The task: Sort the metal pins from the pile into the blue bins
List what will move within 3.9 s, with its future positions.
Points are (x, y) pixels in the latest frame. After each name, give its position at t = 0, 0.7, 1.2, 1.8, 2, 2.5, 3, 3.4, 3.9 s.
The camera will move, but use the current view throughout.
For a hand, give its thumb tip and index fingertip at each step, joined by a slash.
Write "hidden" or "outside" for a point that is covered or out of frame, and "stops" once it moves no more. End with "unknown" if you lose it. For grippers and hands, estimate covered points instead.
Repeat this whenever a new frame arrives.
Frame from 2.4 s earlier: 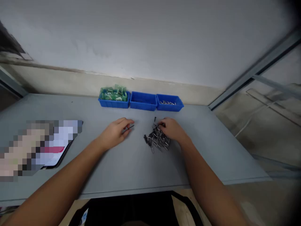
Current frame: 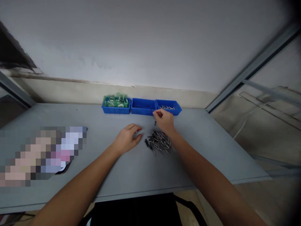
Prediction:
silver metal pin: hidden hidden (146, 141) (142, 131) (141, 131) (149, 118) hidden hidden hidden
left hand: (141, 135)/(142, 131) (143, 140)/(146, 140) (144, 141)/(145, 142) (139, 132)/(141, 132) (139, 132)/(140, 131) (140, 133)/(141, 128) (138, 134)/(140, 130) (141, 136)/(142, 133) (143, 141)/(143, 142)
right hand: (155, 113)/(154, 114) (155, 111)/(154, 113) (151, 124)/(149, 123) (146, 133)/(143, 134) (145, 134)/(143, 134) (152, 119)/(150, 121) (154, 106)/(153, 108) (156, 115)/(155, 116) (150, 128)/(147, 127)

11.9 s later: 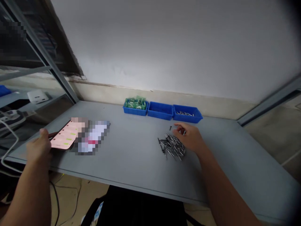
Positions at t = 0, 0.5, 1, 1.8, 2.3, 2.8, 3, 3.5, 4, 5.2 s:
dark metal pin: hidden hidden hidden (158, 138) (157, 135) (158, 131) (159, 131) (153, 112) (155, 109) hidden
right hand: (174, 131)/(173, 126) (175, 130)/(173, 126) (171, 132)/(168, 131) (159, 140)/(159, 142) (160, 138)/(158, 136) (161, 133)/(160, 131) (162, 132)/(160, 132) (165, 133)/(164, 129) (166, 133)/(164, 130) (164, 134)/(162, 135)

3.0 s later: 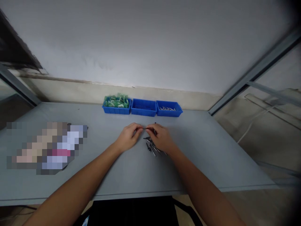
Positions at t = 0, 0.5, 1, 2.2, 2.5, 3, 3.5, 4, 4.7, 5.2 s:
dark metal pin: (144, 129) (137, 109) (139, 106) hidden hidden hidden hidden hidden hidden hidden
dark metal pin: hidden hidden hidden (145, 132) (145, 129) (144, 126) (135, 108) (138, 107) hidden hidden
left hand: (142, 130)/(143, 130) (137, 109)/(137, 111) (139, 107)/(138, 107) (142, 131)/(143, 133) (143, 130)/(143, 131) (141, 128)/(142, 128) (135, 108)/(135, 110) (137, 108)/(136, 108) (142, 133)/(143, 135) (142, 133)/(144, 133)
right hand: (147, 130)/(145, 130) (150, 130)/(149, 126) (151, 130)/(149, 127) (149, 132)/(148, 133) (148, 132)/(146, 132) (149, 131)/(148, 124) (151, 130)/(149, 127) (151, 131)/(149, 127) (150, 135)/(148, 136) (149, 135)/(148, 137)

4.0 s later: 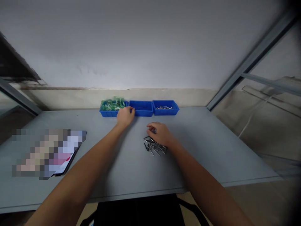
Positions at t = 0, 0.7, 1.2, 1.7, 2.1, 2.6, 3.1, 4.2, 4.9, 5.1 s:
dark metal pin: hidden (147, 137) (145, 135) (144, 130) (144, 130) (131, 112) (132, 110) hidden hidden hidden
left hand: (134, 109)/(133, 110) (139, 134)/(140, 135) (140, 133)/(141, 133) (141, 132)/(143, 131) (140, 131)/(142, 131) (131, 113)/(132, 113) (132, 110)/(132, 111) (140, 129)/(141, 131) (140, 132)/(140, 133) (140, 132)/(140, 134)
right hand: (148, 131)/(146, 127) (148, 135)/(146, 136) (147, 135)/(146, 138) (147, 130)/(145, 131) (147, 131)/(144, 128) (148, 131)/(146, 129) (149, 130)/(147, 129) (152, 131)/(148, 130) (147, 148)/(150, 149) (147, 146)/(148, 148)

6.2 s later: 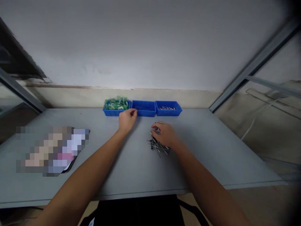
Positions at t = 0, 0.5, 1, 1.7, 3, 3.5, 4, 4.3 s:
dark metal pin: hidden hidden hidden (153, 132) (135, 106) hidden hidden hidden
left hand: (136, 111)/(137, 111) (133, 109)/(133, 110) (143, 128)/(143, 129) (145, 133)/(145, 135) (135, 108)/(134, 108) (137, 114)/(137, 115) (155, 126)/(153, 128) (154, 125)/(155, 126)
right hand: (153, 130)/(152, 129) (157, 127)/(156, 128) (157, 132)/(152, 132) (155, 129)/(154, 132) (158, 124)/(156, 125) (161, 122)/(158, 123) (162, 125)/(155, 121) (161, 125)/(154, 120)

